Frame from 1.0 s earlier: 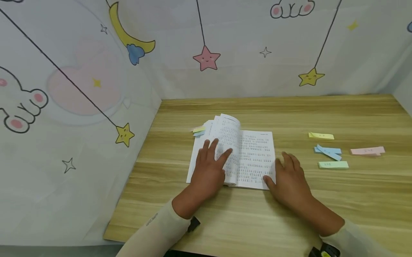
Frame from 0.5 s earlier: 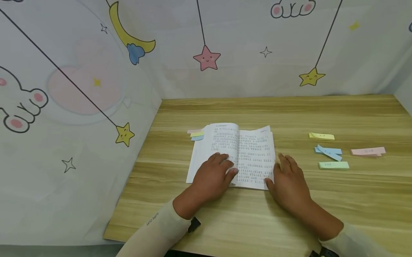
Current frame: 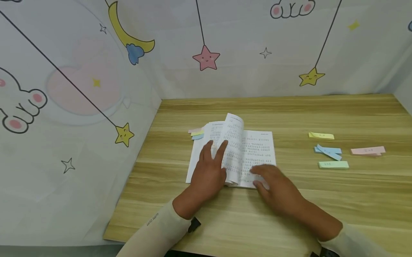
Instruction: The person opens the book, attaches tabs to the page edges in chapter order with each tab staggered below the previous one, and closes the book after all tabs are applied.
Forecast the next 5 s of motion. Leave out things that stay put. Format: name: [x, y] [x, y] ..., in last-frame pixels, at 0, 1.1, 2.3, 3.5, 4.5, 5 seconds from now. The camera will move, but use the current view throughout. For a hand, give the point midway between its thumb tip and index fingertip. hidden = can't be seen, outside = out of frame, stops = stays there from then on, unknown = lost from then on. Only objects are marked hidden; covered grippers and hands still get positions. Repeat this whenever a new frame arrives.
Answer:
green sticky tab: [333, 164] [333, 164] [333, 164] [333, 164] [325, 165] [321, 165]
left hand: [222, 156] [223, 162] [223, 165] [224, 167] [233, 180] [233, 180]
right hand: [249, 176] [250, 177] [264, 172] [264, 172] [306, 160] [315, 163]

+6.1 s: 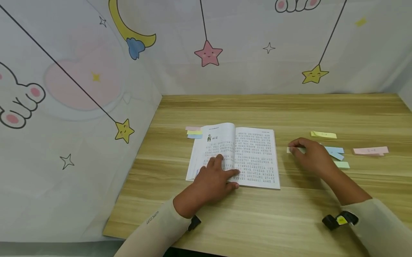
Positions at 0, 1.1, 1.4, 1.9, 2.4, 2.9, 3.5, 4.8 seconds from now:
green sticky tab: [294, 150] [279, 143] [279, 144] [277, 144] [280, 145] [283, 146] [250, 134] [197, 141]
left hand: [235, 178] [235, 178] [235, 178] [234, 178] [234, 178] [234, 178] [234, 162] [232, 160]
right hand: [284, 147] [268, 141] [268, 142] [269, 141] [269, 152] [271, 169] [253, 171] [254, 174]

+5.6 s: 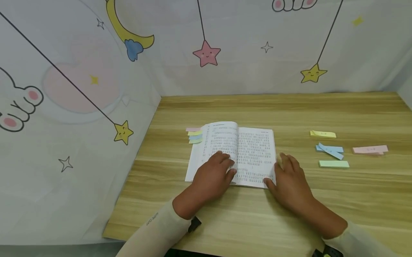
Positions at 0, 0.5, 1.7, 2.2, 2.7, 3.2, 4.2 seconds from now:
left hand: [229, 168] [230, 159] [227, 155] [226, 167] [232, 158] [235, 158] [227, 171]
right hand: [267, 173] [250, 174] [239, 186] [267, 172] [257, 168] [254, 164] [266, 170]

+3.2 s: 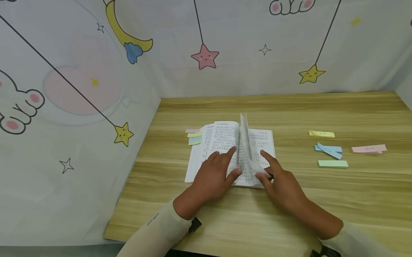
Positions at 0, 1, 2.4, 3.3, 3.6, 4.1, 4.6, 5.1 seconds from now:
left hand: [235, 158] [226, 171] [231, 171] [238, 169] [233, 167] [227, 160] [235, 162] [222, 159]
right hand: [253, 165] [266, 171] [266, 173] [248, 175] [244, 184] [264, 173] [241, 185] [266, 173]

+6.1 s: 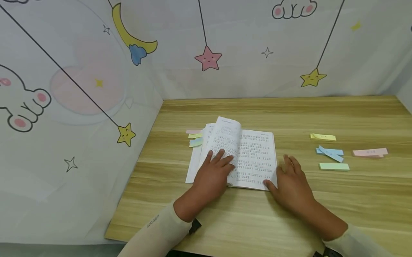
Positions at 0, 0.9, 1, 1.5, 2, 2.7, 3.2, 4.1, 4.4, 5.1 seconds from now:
pink sticky tab: [370, 151] [370, 151] [370, 151] [370, 151] [370, 151] [370, 151] [370, 151] [358, 154] [357, 154] [338, 145]
left hand: [224, 169] [239, 166] [240, 166] [234, 166] [225, 173] [237, 184] stops
right hand: [267, 174] [267, 162] [270, 159] [259, 165] [263, 171] [265, 174] [316, 147] [351, 151] [354, 152] [329, 143]

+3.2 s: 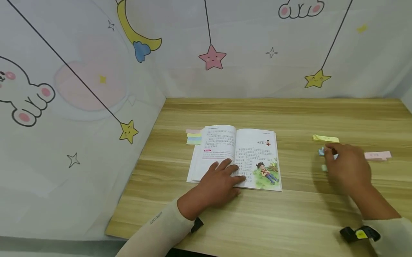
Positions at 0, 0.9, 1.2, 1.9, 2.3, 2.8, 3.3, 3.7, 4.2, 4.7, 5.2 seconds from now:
pink sticky tab: [375, 155] [361, 156] [360, 157] [342, 147] [294, 150] [280, 151] [280, 150] [280, 150] [275, 151] [280, 152] [284, 152]
right hand: [319, 148] [355, 153] [357, 154] [333, 145] [283, 148] [269, 149] [268, 148] [268, 148] [269, 152] [273, 170] [270, 176]

